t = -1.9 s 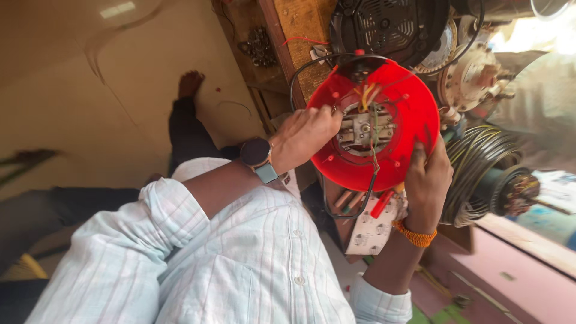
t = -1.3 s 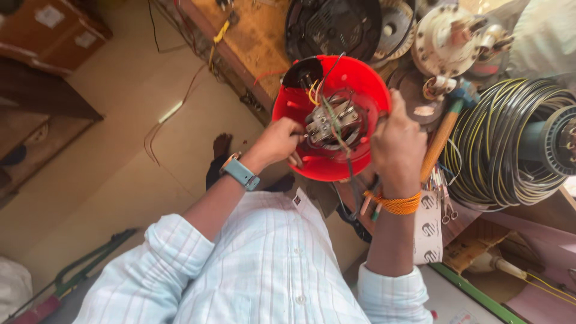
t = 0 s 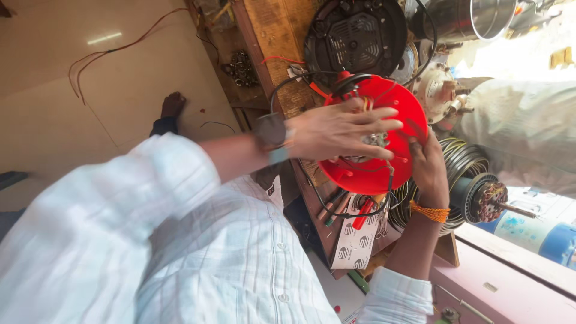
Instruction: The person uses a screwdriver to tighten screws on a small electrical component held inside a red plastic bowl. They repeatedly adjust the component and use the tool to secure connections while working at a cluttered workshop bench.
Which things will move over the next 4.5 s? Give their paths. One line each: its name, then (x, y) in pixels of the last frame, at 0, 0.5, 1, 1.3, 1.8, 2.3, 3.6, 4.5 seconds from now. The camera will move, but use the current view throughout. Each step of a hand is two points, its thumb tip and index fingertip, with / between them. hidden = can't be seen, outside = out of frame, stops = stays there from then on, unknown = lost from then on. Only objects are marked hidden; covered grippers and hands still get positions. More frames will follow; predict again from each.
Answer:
red plastic bowl-shaped housing with motor: (370, 135) (371, 128) (373, 128) (370, 124) (362, 132) (372, 141) (385, 93) (385, 93)
thin metal screwdriver shaft: outside outside outside outside outside outside hidden (268, 38)
left hand: (347, 147)/(394, 154) (387, 144)/(386, 141) (390, 125)/(396, 112) (320, 128)/(319, 126) (301, 110)/(302, 106) (209, 90)/(220, 101) outside (298, 21)/(299, 28)
right hand: (410, 134)/(409, 116) (408, 135)/(403, 120) (411, 135)/(406, 122) (409, 134)/(406, 124) (410, 119)/(413, 100) (418, 125)/(415, 109) (447, 188)/(440, 176) (337, 137)/(332, 119)

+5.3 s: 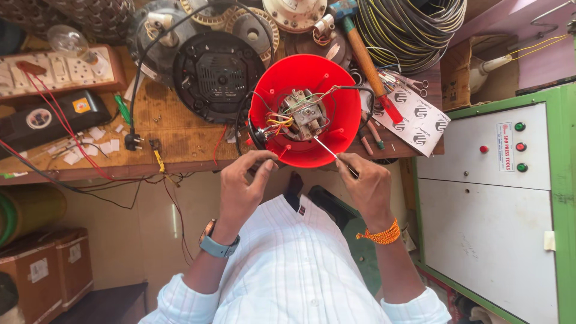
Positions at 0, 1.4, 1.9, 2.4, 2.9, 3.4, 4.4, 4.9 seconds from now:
red plastic bowl-shaped housing with motor: (304, 112) (312, 114) (312, 114) (315, 113) (307, 111) (313, 118) (315, 115) (318, 113)
thin metal screwdriver shaft: (335, 157) (343, 148) (340, 153) (340, 155) (346, 150) (352, 144) (336, 153) (334, 152)
left hand: (269, 162)/(273, 156) (327, 135)/(325, 127) (325, 132)/(325, 123) (330, 129)/(329, 121) (318, 90)/(314, 99) (323, 122)/(322, 112) (328, 116)/(326, 110) (327, 122)/(329, 114)
right hand: (339, 161)/(342, 154) (345, 150)/(346, 145) (345, 161)/(343, 139) (346, 162)/(346, 149) (332, 124)/(341, 127) (364, 147)/(359, 141) (340, 159)/(339, 146) (338, 160)/(336, 147)

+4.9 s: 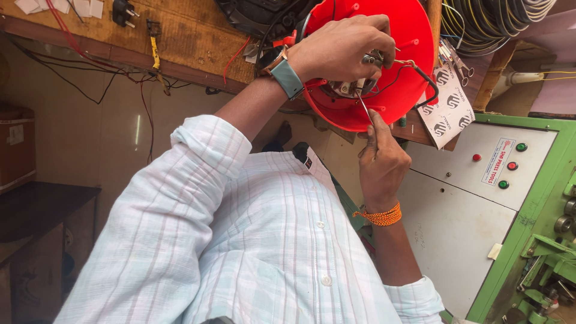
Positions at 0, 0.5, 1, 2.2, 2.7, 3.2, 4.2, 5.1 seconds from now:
thin metal screwdriver shaft: (369, 115) (368, 98) (382, 110) (377, 109) (375, 88) (371, 90) (370, 89) (377, 95)
left hand: (374, 76)/(381, 66) (362, 80)/(384, 70) (360, 81)/(383, 65) (365, 79)/(382, 66) (372, 76)/(386, 60) (370, 78)/(383, 60) (370, 78)/(382, 64) (366, 87)/(381, 71)
right hand: (370, 125)/(374, 109) (381, 119)/(376, 101) (395, 119)/(391, 109) (381, 119)/(383, 102) (389, 113)/(380, 85) (386, 107)/(377, 87) (383, 116)/(377, 87) (393, 102)/(386, 92)

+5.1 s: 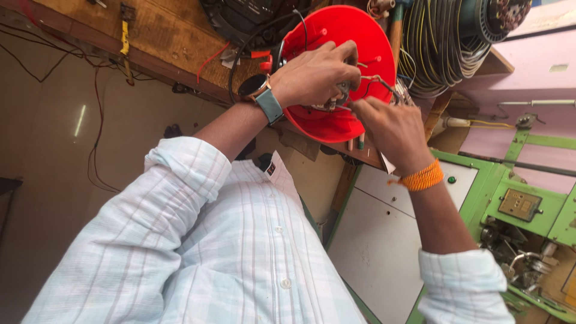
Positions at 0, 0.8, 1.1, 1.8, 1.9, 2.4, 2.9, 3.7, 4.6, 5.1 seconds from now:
red plastic bowl-shaped housing with motor: (337, 75) (338, 73) (338, 72) (339, 72) (340, 71) (342, 72) (335, 73) (332, 84) (311, 102) (307, 105)
thin metal screwdriver shaft: (346, 109) hidden hidden hidden hidden hidden (344, 103) (449, 119) hidden hidden
left hand: (336, 101)/(350, 88) (335, 99)/(349, 89) (335, 99)/(349, 88) (337, 97)/(352, 86) (338, 96)/(352, 85) (339, 93)/(351, 82) (337, 96)/(376, 63) (325, 112)/(369, 95) (241, 82)/(236, 65) (244, 78)/(242, 58)
right hand: (359, 117)/(354, 107) (357, 135)/(346, 106) (355, 139)/(347, 105) (349, 139)/(345, 104) (347, 138)/(345, 102) (357, 124)/(349, 103) (357, 110)/(343, 103) (442, 132)/(448, 115) (359, 71)/(361, 68) (362, 80)/(367, 82)

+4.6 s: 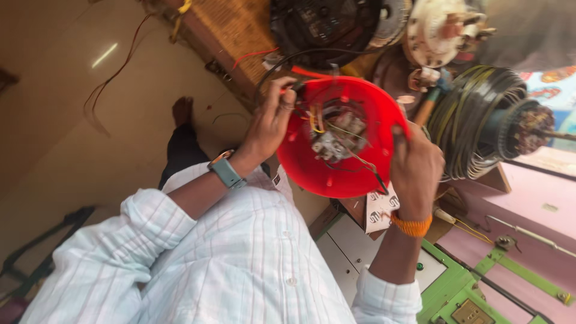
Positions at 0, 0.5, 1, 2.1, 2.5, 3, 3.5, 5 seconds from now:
red plastic bowl-shaped housing with motor: (343, 137) (338, 138) (340, 137) (353, 125) (354, 129) (363, 128) (368, 128) (384, 116)
thin metal screwdriver shaft: hidden hidden hidden hidden (407, 177) (406, 218) (397, 217) (375, 171)
left hand: (292, 94)/(291, 79) (298, 92)/(301, 75) (307, 95)/(310, 76) (331, 88)/(327, 61) (329, 97)/(326, 65) (340, 102)/(335, 67) (351, 105)/(346, 68) (362, 119)/(377, 122)
right hand: (395, 128)/(396, 126) (395, 136)/(395, 140) (400, 138)/(398, 138) (441, 119)/(419, 118) (423, 177)/(409, 175) (410, 212)/(411, 209) (406, 219)/(408, 220) (372, 176)/(375, 169)

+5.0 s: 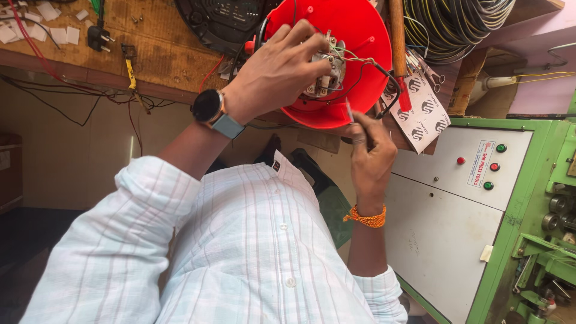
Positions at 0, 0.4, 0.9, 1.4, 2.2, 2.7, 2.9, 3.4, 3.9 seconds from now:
thin metal screwdriver shaft: (352, 119) (351, 128) (345, 156) (409, 157) (323, 135) (335, 143) (336, 144) (328, 150) (313, 143)
green screwdriver handle: (95, 5) outside outside outside (215, 105) (263, 149) (266, 151) (281, 157) (281, 150)
left hand: (309, 76)/(325, 70) (325, 78)/(335, 58) outside outside (208, 112)/(226, 93) (256, 157)/(276, 137) (259, 160)/(280, 139) (278, 167)/(286, 123) (286, 161)/(288, 120)
right hand: (352, 126)/(352, 116) (355, 145)/(352, 135) (353, 167)/(352, 157) (410, 175)/(410, 162) (312, 143)/(319, 130) (317, 147)/(327, 136) (318, 150)/(326, 136) (332, 149)/(330, 143) (313, 147)/(316, 143)

